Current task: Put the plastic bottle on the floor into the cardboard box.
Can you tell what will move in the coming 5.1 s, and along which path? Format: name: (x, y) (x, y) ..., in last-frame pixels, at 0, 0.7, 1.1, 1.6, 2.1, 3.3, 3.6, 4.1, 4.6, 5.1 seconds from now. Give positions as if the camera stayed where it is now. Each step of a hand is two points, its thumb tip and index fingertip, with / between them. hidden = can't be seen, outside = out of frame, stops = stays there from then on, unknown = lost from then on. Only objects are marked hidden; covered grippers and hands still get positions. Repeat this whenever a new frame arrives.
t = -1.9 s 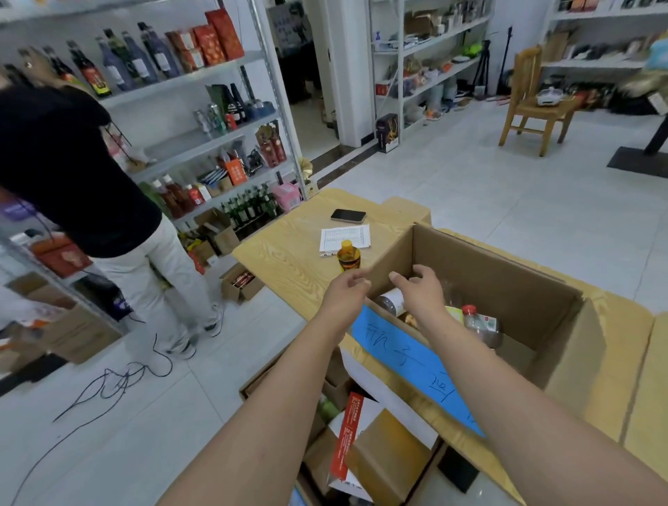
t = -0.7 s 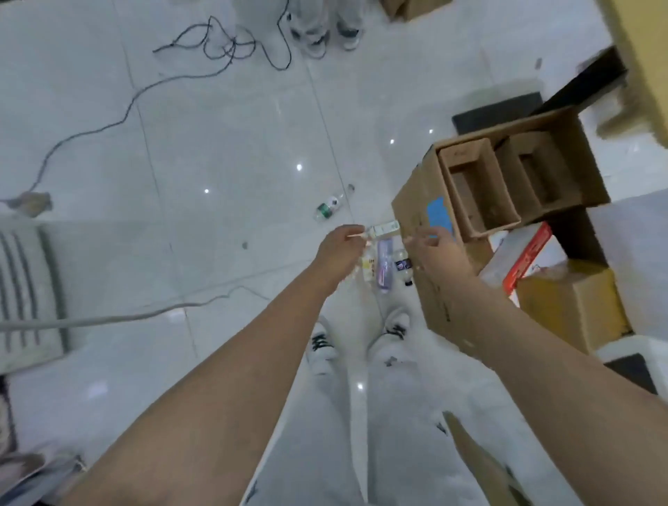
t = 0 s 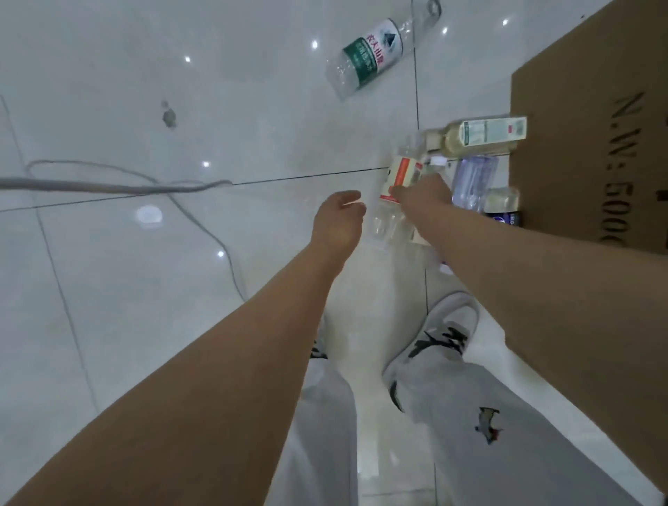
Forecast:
clear bottle with red and white label: (398, 188) (374, 200) hidden hidden hidden hidden hidden hidden hidden hidden
left hand: (364, 209)/(361, 196) (346, 203)/(345, 190) unknown
right hand: (390, 185)/(413, 183) (352, 196)/(381, 184) unknown

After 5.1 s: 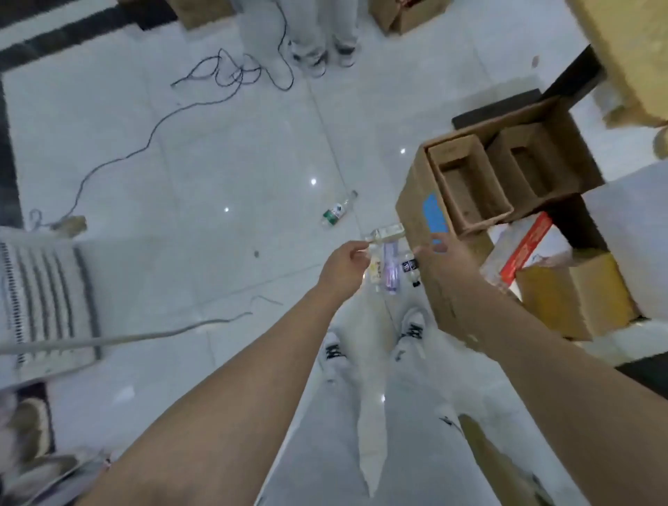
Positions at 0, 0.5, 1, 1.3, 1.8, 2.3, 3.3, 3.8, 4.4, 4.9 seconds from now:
white-capped bottle with cream and yellow label: (375, 268) (375, 268) (369, 269) (358, 275) (377, 185) hidden outside outside outside outside
left hand: (365, 260)/(368, 250) (354, 300)/(355, 296) (345, 285)/(345, 281) (345, 285)/(344, 281) (320, 201)/(322, 193) unknown
right hand: (415, 250)/(422, 245) (378, 278)/(385, 275) (363, 271)/(373, 264) (348, 280)/(359, 275) (360, 192)/(378, 177) unknown

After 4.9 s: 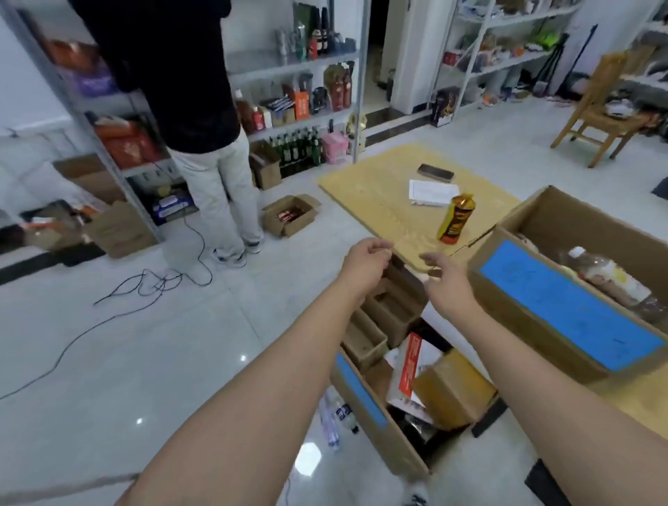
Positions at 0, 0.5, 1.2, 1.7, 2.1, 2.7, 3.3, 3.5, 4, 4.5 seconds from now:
purple-tinted Ganten water bottle: (329, 424) (329, 424) (329, 424) (326, 416) (324, 429) (293, 269) (571, 132) outside (644, 231) (549, 248)
left hand: (387, 250)/(394, 245) (268, 352)/(272, 345) (287, 439)/(287, 433) (300, 448)/(298, 444) (295, 454)/(294, 449) (258, 278)/(258, 266) (493, 144)/(501, 128) (585, 156)/(586, 139) (605, 239)/(598, 225) (592, 245)/(581, 235)
right hand: (431, 284)/(421, 256) (323, 376)/(322, 357) (319, 437)/(326, 428) (320, 431)/(331, 418) (318, 443)/(330, 427) (283, 284)/(289, 265) (560, 141)/(582, 112) outside (656, 234)/outside (603, 233)/(610, 221)

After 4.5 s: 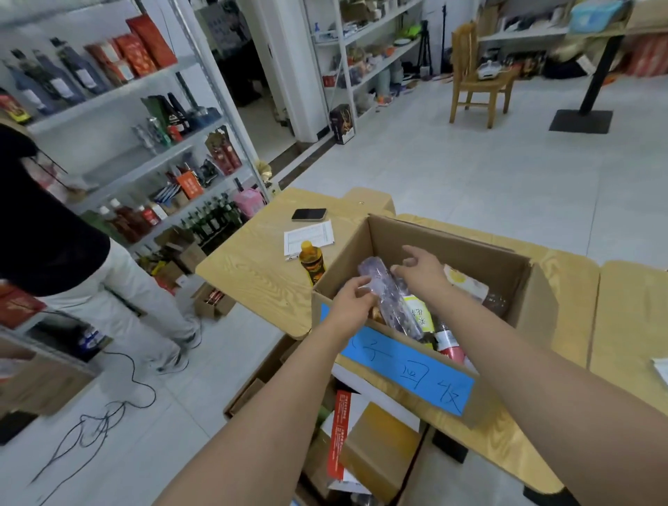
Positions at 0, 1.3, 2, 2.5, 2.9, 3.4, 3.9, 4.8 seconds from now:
small Pepsi bottle: (318, 496) (318, 496) (318, 496) (313, 499) outside outside outside (272, 339)
left hand: (377, 293)/(373, 279) outside/(141, 496) outside outside outside outside outside (274, 340)/(275, 314)
right hand: (394, 268)/(405, 247) (180, 486)/(198, 453) outside outside/(316, 488) outside outside outside (271, 340)/(304, 291)

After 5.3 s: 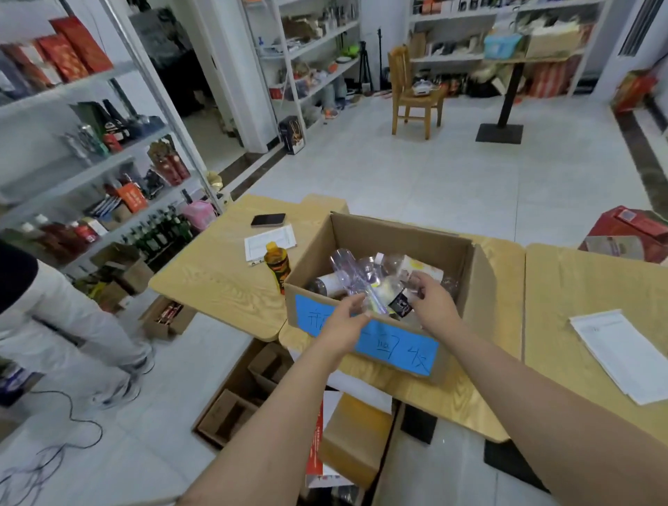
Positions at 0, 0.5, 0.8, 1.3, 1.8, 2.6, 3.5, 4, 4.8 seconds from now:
amber tea bottle with pale green label: (255, 497) (255, 497) (255, 497) (255, 497) (255, 497) (255, 497) outside outside (147, 383)
left hand: (370, 310)/(366, 293) (369, 314)/(368, 295) (306, 324)/(306, 304) (87, 483)/(99, 450) outside outside outside outside (119, 410)/(126, 385)
right hand: (411, 299)/(412, 273) (400, 309)/(397, 285) (322, 303)/(321, 276) (144, 450)/(150, 411) outside outside outside outside (127, 399)/(173, 358)

